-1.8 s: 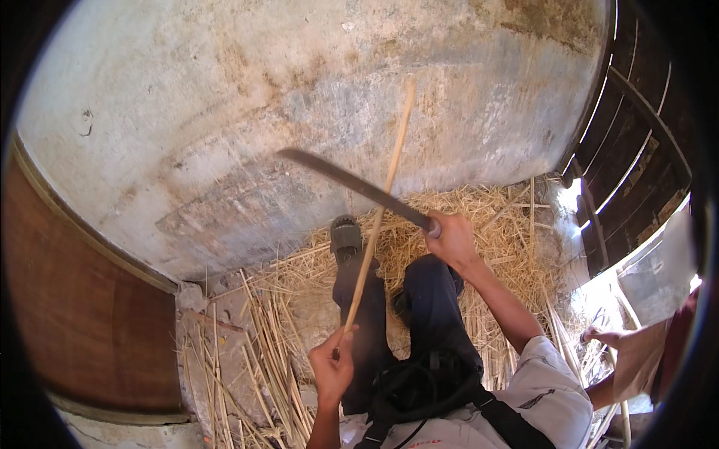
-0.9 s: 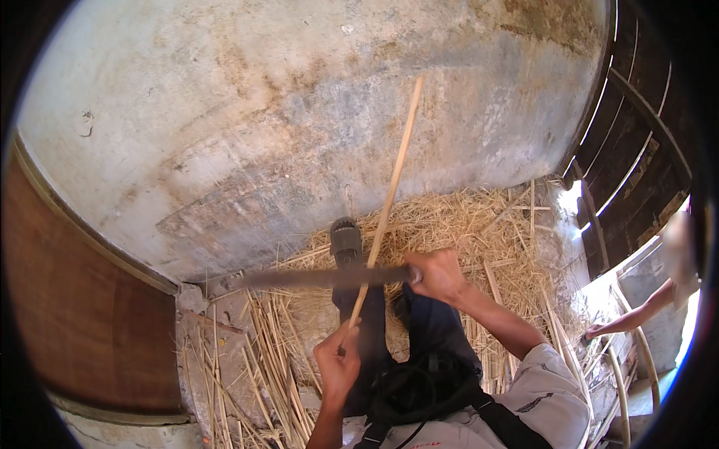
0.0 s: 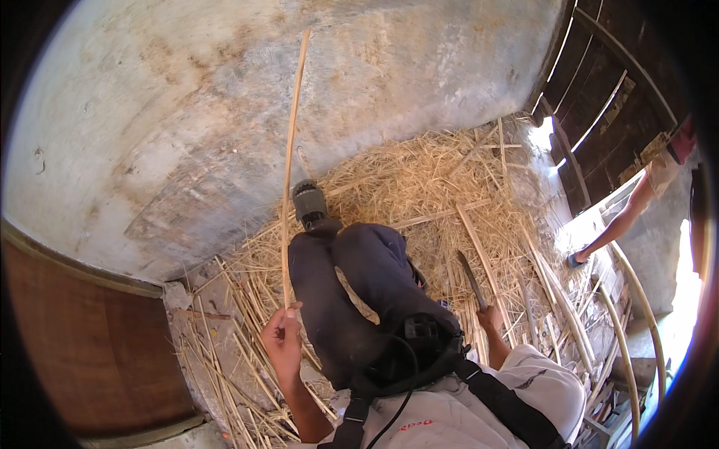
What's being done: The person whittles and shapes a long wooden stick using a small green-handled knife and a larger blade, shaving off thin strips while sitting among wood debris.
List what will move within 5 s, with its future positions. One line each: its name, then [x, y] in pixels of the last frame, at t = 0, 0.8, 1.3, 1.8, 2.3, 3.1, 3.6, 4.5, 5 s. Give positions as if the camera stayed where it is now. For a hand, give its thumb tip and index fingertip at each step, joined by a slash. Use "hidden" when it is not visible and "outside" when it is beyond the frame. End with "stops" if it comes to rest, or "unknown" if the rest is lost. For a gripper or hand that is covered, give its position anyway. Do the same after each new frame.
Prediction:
long wooden stick: [288, 168] [289, 152] [289, 145] [305, 148] [349, 147] [310, 137] [292, 136] [343, 127] [436, 130]
green-handled utility knife: hidden [437, 313] [433, 313] [443, 309] hidden hidden hidden [494, 255] [416, 208]
left hand: [291, 311]/[297, 307] [294, 306]/[301, 301] [295, 308]/[301, 302] [302, 312]/[308, 304] [323, 323]/[330, 313] [307, 316]/[314, 306] [297, 309]/[307, 300] [325, 305]/[343, 293] [372, 307]/[369, 287]
right hand: [478, 309]/[484, 309] [435, 329]/[436, 314] [429, 325]/[430, 314] [440, 324]/[442, 326] [444, 320]/[446, 321] [444, 317]/[445, 318] [456, 291]/[454, 284] [504, 226]/[499, 218] [412, 197]/[387, 193]

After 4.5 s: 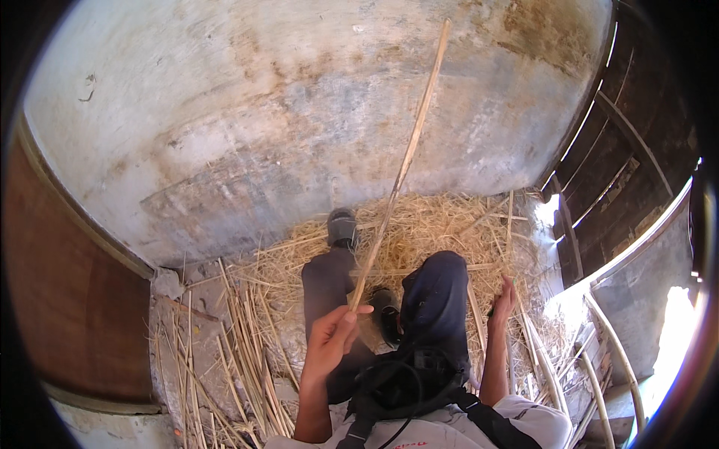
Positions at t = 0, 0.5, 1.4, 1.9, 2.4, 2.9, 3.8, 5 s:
long wooden stick: [404, 166] [477, 185] [428, 116] [426, 115] [451, 143] [458, 163] [456, 173] [429, 168]
green-handled utility knife: [493, 308] [451, 243] [428, 148] [423, 159] [443, 187] [435, 217] [446, 228] [417, 272]
left hand: [352, 314]/[368, 308] [394, 323]/[393, 307] [320, 379]/[316, 379] [321, 373]/[316, 373] [285, 375]/[275, 372] [376, 314]/[382, 303] [395, 310]/[406, 300] [384, 290]/[397, 289]
right hand: [506, 282]/[502, 275] [451, 232]/[429, 227] [417, 156]/[414, 165] [412, 165]/[409, 172] [429, 193]/[423, 209] [435, 212]/[406, 219] [423, 254]/[419, 250] [416, 282]/[411, 256]

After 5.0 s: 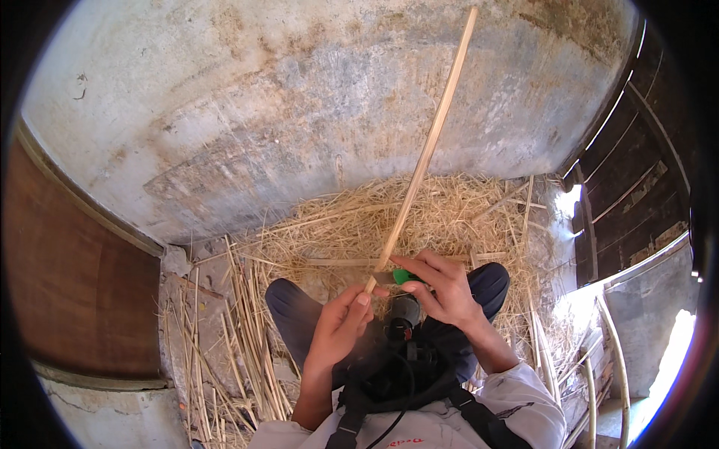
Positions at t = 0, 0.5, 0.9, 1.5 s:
long wooden stick: [427, 155] [413, 148] [388, 159] [444, 178]
green-handled utility knife: [404, 276] [398, 267] [490, 223] [433, 244]
left hand: [365, 294]/[383, 291] [360, 291]/[378, 292] [346, 300]/[358, 297] [373, 296]/[364, 274]
right hand: [402, 287]/[399, 258] [396, 276]/[397, 254] [491, 219]/[458, 211] [394, 257]/[391, 245]

